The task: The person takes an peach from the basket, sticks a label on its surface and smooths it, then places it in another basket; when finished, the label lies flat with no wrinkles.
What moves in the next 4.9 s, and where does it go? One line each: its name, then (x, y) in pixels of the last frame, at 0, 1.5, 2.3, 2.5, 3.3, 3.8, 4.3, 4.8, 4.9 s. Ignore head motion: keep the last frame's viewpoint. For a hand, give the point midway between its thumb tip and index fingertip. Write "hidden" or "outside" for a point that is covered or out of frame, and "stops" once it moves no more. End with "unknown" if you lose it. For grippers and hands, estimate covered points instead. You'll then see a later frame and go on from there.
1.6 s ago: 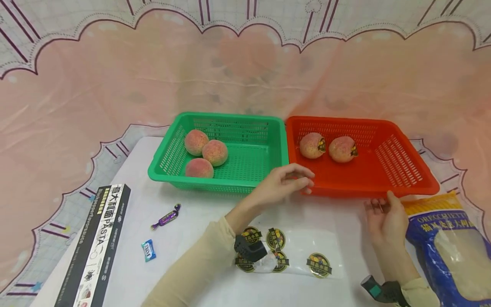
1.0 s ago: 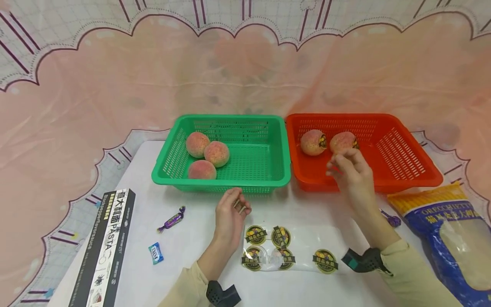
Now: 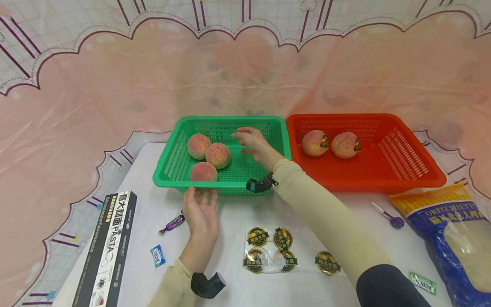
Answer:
pink peach: (218, 155) (228, 146) (287, 171) (295, 186) (294, 208) stops
left hand: (190, 184) (190, 185) (190, 184) (190, 184) (221, 189) (267, 224) (271, 231) (270, 236) (270, 237)
right hand: (229, 132) (223, 132) (284, 156) (292, 172) (291, 196) (289, 196) (288, 198) (306, 213) (308, 227)

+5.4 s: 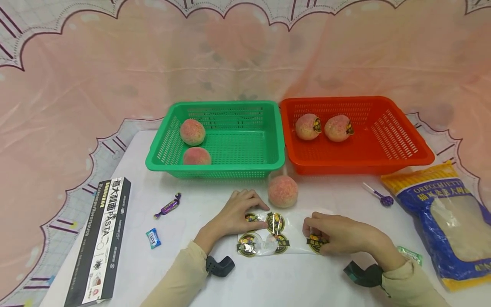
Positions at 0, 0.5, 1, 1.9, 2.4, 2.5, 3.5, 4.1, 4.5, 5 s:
round black and gold label: (318, 243) (323, 242) (303, 227) (286, 200) (284, 196) (284, 196) (288, 199) (284, 206) stops
left hand: (263, 218) (263, 218) (277, 220) (274, 199) (271, 199) (269, 198) (274, 187) (275, 193) stops
right hand: (309, 245) (314, 243) (293, 226) (288, 200) (285, 194) (285, 195) (289, 192) (285, 196) (282, 195) (279, 195)

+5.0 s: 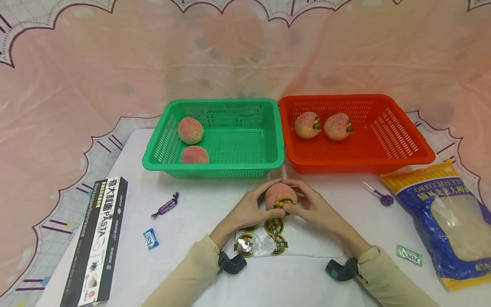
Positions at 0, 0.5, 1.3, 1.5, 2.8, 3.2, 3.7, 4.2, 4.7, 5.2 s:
pink peach: (281, 199) (281, 198) (281, 199) (281, 199) (288, 197) (306, 164) (319, 131) (322, 134) (315, 144) (316, 146)
round black and gold label: (284, 206) (284, 206) (283, 206) (283, 206) (291, 207) (312, 169) (326, 130) (329, 130) (322, 140) (322, 150)
left hand: (277, 195) (277, 196) (278, 197) (279, 197) (285, 194) (304, 158) (316, 122) (318, 125) (312, 137) (311, 139)
right hand: (279, 195) (279, 194) (280, 195) (280, 195) (367, 159) (377, 157) stops

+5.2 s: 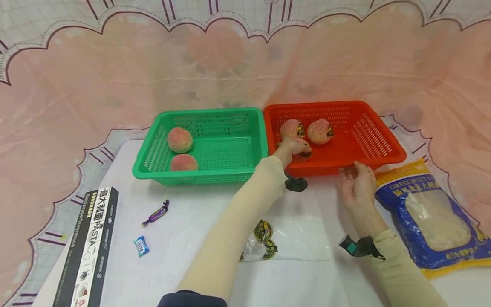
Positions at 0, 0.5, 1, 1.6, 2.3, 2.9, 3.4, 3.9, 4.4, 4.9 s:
pink peach: (180, 141) (180, 141) (180, 141) (180, 141) (180, 141) (180, 141) (178, 140) (177, 135) (181, 127) (203, 127)
left hand: (294, 144) (295, 140) (222, 183) (192, 173) stops
right hand: (352, 158) (354, 166) (341, 158) (270, 128) (194, 118) (179, 127) (173, 133) (171, 130) (177, 120) (198, 120)

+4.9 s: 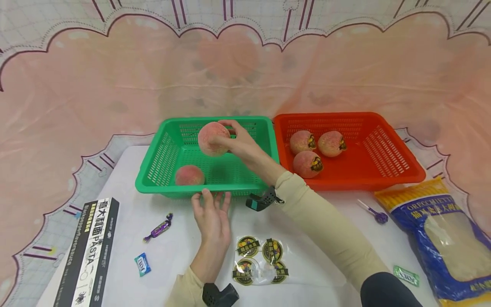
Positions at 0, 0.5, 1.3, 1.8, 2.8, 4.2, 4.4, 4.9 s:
pink peach: (214, 139) (242, 156) (279, 193) (277, 209) stops
left hand: (199, 187) (200, 186) (201, 186) (206, 187) (255, 241) stops
right hand: (208, 130) (236, 144) (278, 185) (276, 201) (279, 204) (267, 245) stops

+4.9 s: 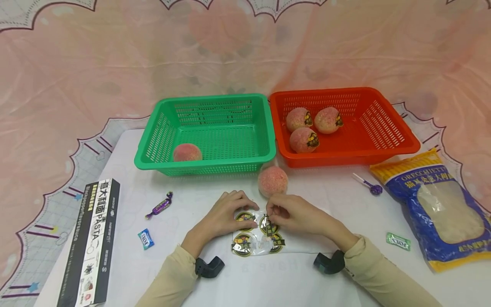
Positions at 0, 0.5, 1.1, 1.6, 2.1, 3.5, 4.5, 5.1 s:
round black and gold label: (269, 224) (269, 224) (269, 224) (269, 224) (269, 227) (272, 225) (281, 196) (275, 190)
left hand: (252, 218) (252, 218) (252, 218) (252, 218) (252, 217) (256, 222) (256, 219) (262, 192)
right hand: (265, 217) (262, 222) (263, 220) (263, 221) (264, 221) (263, 225) (276, 193) (276, 187)

